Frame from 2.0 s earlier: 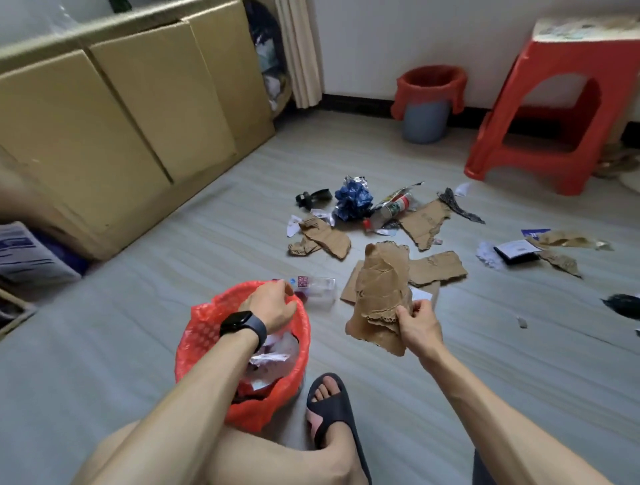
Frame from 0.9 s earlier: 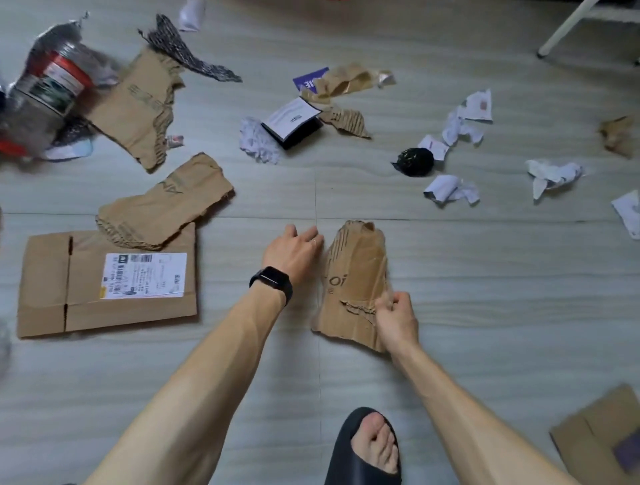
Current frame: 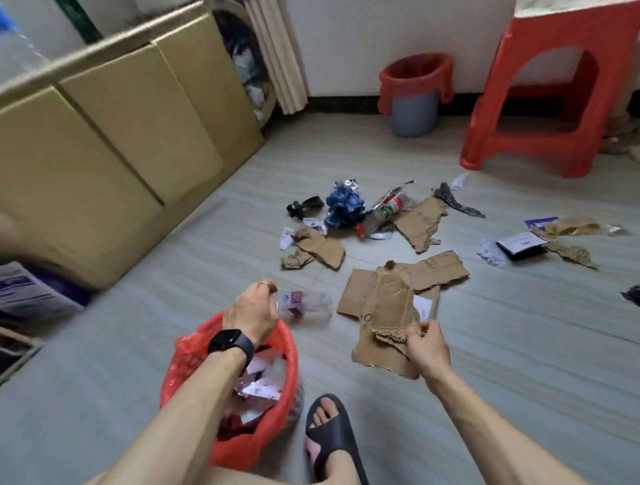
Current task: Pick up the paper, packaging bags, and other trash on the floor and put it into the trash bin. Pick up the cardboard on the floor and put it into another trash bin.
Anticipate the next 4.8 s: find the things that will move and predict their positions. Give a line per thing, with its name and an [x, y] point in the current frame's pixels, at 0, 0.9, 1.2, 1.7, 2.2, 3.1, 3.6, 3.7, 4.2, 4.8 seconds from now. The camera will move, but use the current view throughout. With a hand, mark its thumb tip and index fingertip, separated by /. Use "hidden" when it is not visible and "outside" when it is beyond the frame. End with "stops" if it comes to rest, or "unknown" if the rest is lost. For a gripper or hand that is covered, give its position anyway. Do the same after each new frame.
torn cardboard sheet with ragged flap: [386, 320] [387, 267] [399, 283] [428, 162] outside outside outside outside hidden hidden
clear plastic bottle with purple cap: [302, 304] [302, 304] [302, 303] [324, 157] outside outside outside outside hidden hidden
left hand: [271, 294]/[277, 290] [300, 298]/[307, 278] [298, 297]/[304, 289] [324, 153]/[304, 163] outside outside outside outside outside outside
right hand: [411, 326]/[414, 328] [407, 265]/[411, 267] [416, 281]/[418, 283] [468, 133]/[468, 138] outside outside outside outside outside outside

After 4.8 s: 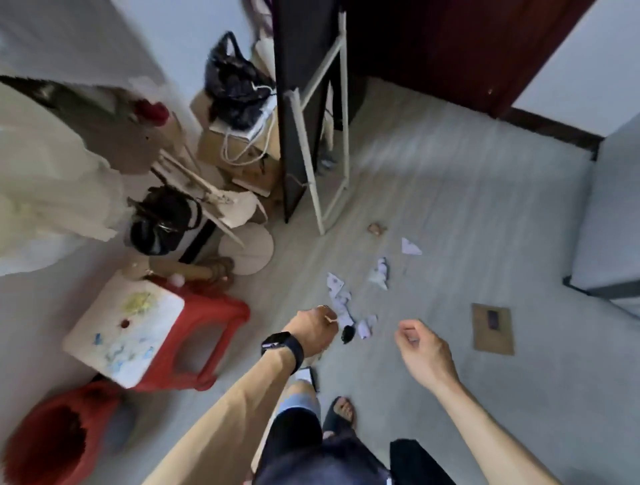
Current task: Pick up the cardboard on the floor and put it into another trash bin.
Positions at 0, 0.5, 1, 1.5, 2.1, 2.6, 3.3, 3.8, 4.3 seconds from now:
twisted white paper scrap: [380, 273] [380, 273] [380, 273] [380, 273] [379, 270] [342, 277] [372, 281] [386, 352] outside
triangular white wrapper piece: [410, 247] [410, 247] [410, 247] [410, 247] [409, 259] [372, 238] [395, 269] [408, 327] outside
crumpled brown tape wad: [376, 229] [376, 229] [376, 229] [376, 229] [376, 229] [377, 224] [399, 258] [398, 316] [414, 471]
printed white foil wrapper piece: [334, 284] [334, 284] [334, 284] [334, 284] [334, 284] [331, 278] [365, 285] [384, 369] outside
left hand: [331, 325]/[335, 320] [379, 269]/[380, 269] [408, 255]/[401, 249] [398, 268]/[385, 254] [380, 270]/[380, 265] [339, 273]/[328, 276] [367, 280]/[366, 278] [393, 369]/[390, 359] outside
right hand: [397, 333]/[397, 331] [454, 272]/[456, 269] [460, 245]/[463, 241] [418, 248]/[424, 244] [412, 252]/[414, 254] [374, 234]/[378, 235] [399, 263]/[402, 264] [413, 315]/[414, 314] outside/[435, 479]

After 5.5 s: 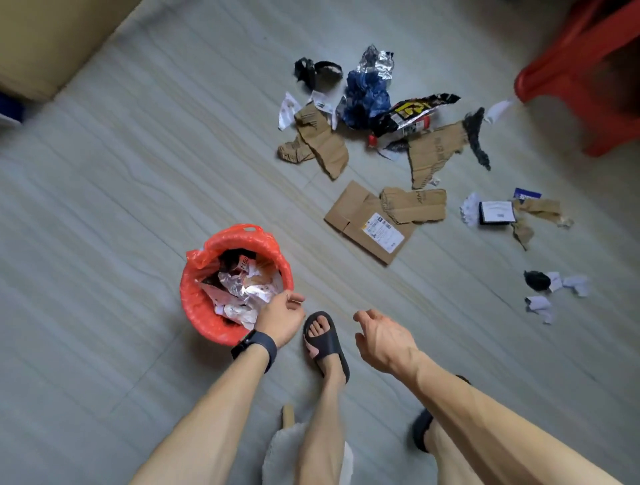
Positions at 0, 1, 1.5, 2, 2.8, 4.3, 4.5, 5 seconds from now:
small black plastic wad: [537, 280] [537, 280] [537, 280] [546, 288] [546, 295] [485, 234] [479, 239] [343, 253]
curled white paper scrap: [540, 307] [540, 307] [540, 307] [539, 309] [576, 301] [546, 303] [535, 284] [457, 260]
small white sachet: [554, 281] [554, 281] [554, 281] [554, 281] [552, 297] [495, 233] [490, 243] [361, 254]
crumpled white paper strip: [576, 284] [576, 284] [576, 284] [576, 284] [576, 292] [549, 294] [537, 272] [437, 243]
wrinkled white paper wad: [470, 209] [470, 209] [470, 209] [470, 209] [470, 209] [493, 223] [487, 227] [340, 240]
left hand: [300, 311]/[305, 301] [603, 348]/[595, 337] [571, 308]/[584, 298] [551, 284]/[563, 287] [536, 288]/[547, 290] [498, 238]/[493, 232] [490, 243]/[488, 239] [362, 265]/[352, 261]
right hand: [358, 330]/[358, 317] [620, 396]/[622, 389] [589, 331]/[599, 336] [535, 307]/[545, 303] [585, 296]/[600, 291] [558, 296]/[559, 296] [544, 273]/[546, 274] [451, 262]/[456, 261]

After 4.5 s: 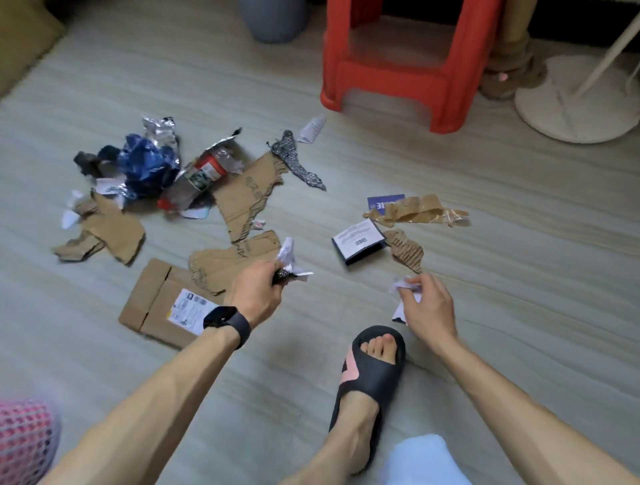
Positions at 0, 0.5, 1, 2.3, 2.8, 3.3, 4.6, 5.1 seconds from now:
small black plastic wad: [282, 275] outside outside hidden hidden hidden hidden hidden
curled white paper scrap: [404, 308] outside outside hidden hidden hidden hidden hidden
small white sachet: [298, 274] outside outside hidden hidden hidden hidden hidden
crumpled white paper strip: [406, 287] outside outside hidden hidden hidden hidden hidden
wrinkled white paper wad: [286, 254] outside outside hidden hidden hidden hidden hidden
flattened box with white shipping label: [172, 305] [172, 305] [172, 305] [167, 318] [176, 313] [173, 324] [142, 325] [150, 325]
torn cardboard strip with AM lettering: [230, 262] [230, 262] [230, 262] [212, 267] [230, 267] [232, 299] [192, 319] [203, 315]
triangular torn cardboard piece: [246, 193] [246, 193] [246, 193] [246, 193] [246, 193] [246, 193] [246, 193] [230, 189]
left hand: [284, 275]/[285, 270] outside outside [156, 325]/[119, 352] [167, 324]/[159, 337] [158, 348]/[152, 339] [128, 331]/[109, 330] [192, 311]/[134, 314]
right hand: [400, 284]/[404, 286] outside outside [231, 281]/[238, 251] [237, 298]/[256, 255] [243, 307]/[249, 316] [219, 291]/[237, 272] [197, 242]/[226, 205]

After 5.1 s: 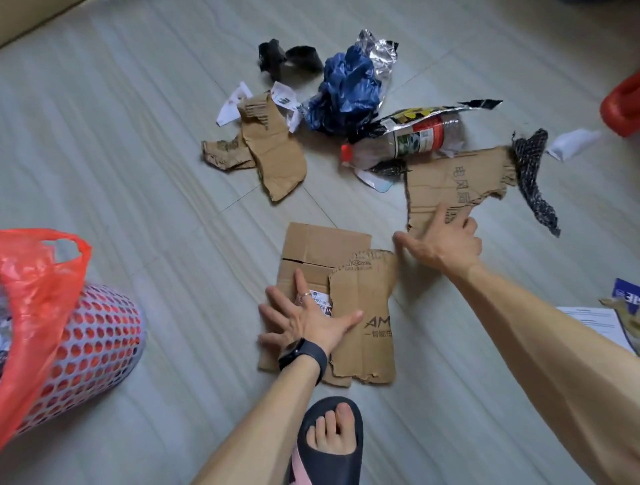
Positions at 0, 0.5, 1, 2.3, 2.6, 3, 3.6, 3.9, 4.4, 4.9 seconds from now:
flattened box with white shipping label: [308, 295] [319, 309] [292, 345] outside outside outside outside stops
torn cardboard strip with AM lettering: [363, 316] [316, 300] [290, 321] outside outside outside outside outside outside hidden
triangular torn cardboard piece: [452, 184] [457, 186] [448, 304] hidden outside outside outside outside stops
left hand: [365, 312]/[296, 272] [316, 302]/[278, 288] [304, 332]/[271, 330] unknown
right hand: [398, 230]/[447, 204] [451, 265]/[457, 247] [495, 387]/[475, 384] unknown

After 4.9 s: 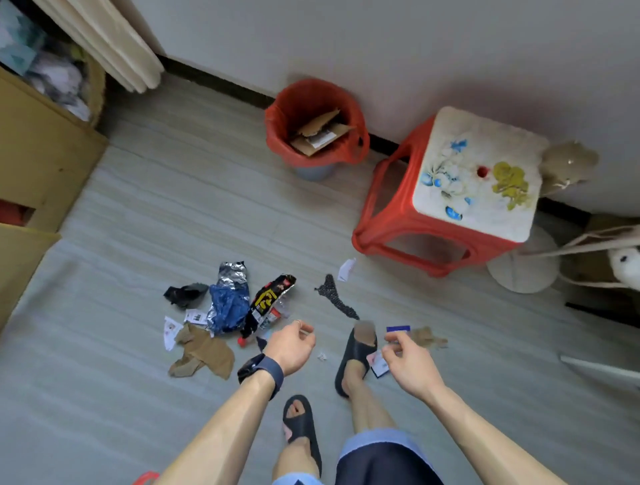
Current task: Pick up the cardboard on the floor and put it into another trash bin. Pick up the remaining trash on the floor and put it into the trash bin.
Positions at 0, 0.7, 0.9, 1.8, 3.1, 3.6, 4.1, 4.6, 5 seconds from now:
flattened box with purple label: hidden outside outside outside [316, 386] [324, 238] [320, 127] stops
left hand: [313, 333]/[312, 330] outside outside outside [288, 428]/[278, 432] [231, 363]/[232, 357] [242, 290]/[247, 287] [232, 355]/[235, 354] [199, 391]/[202, 389]
right hand: [386, 348]/[384, 340] outside outside outside [339, 467]/[340, 464] [329, 275]/[330, 272] [294, 204]/[304, 199] [266, 351]/[263, 346] [243, 373]/[248, 364]

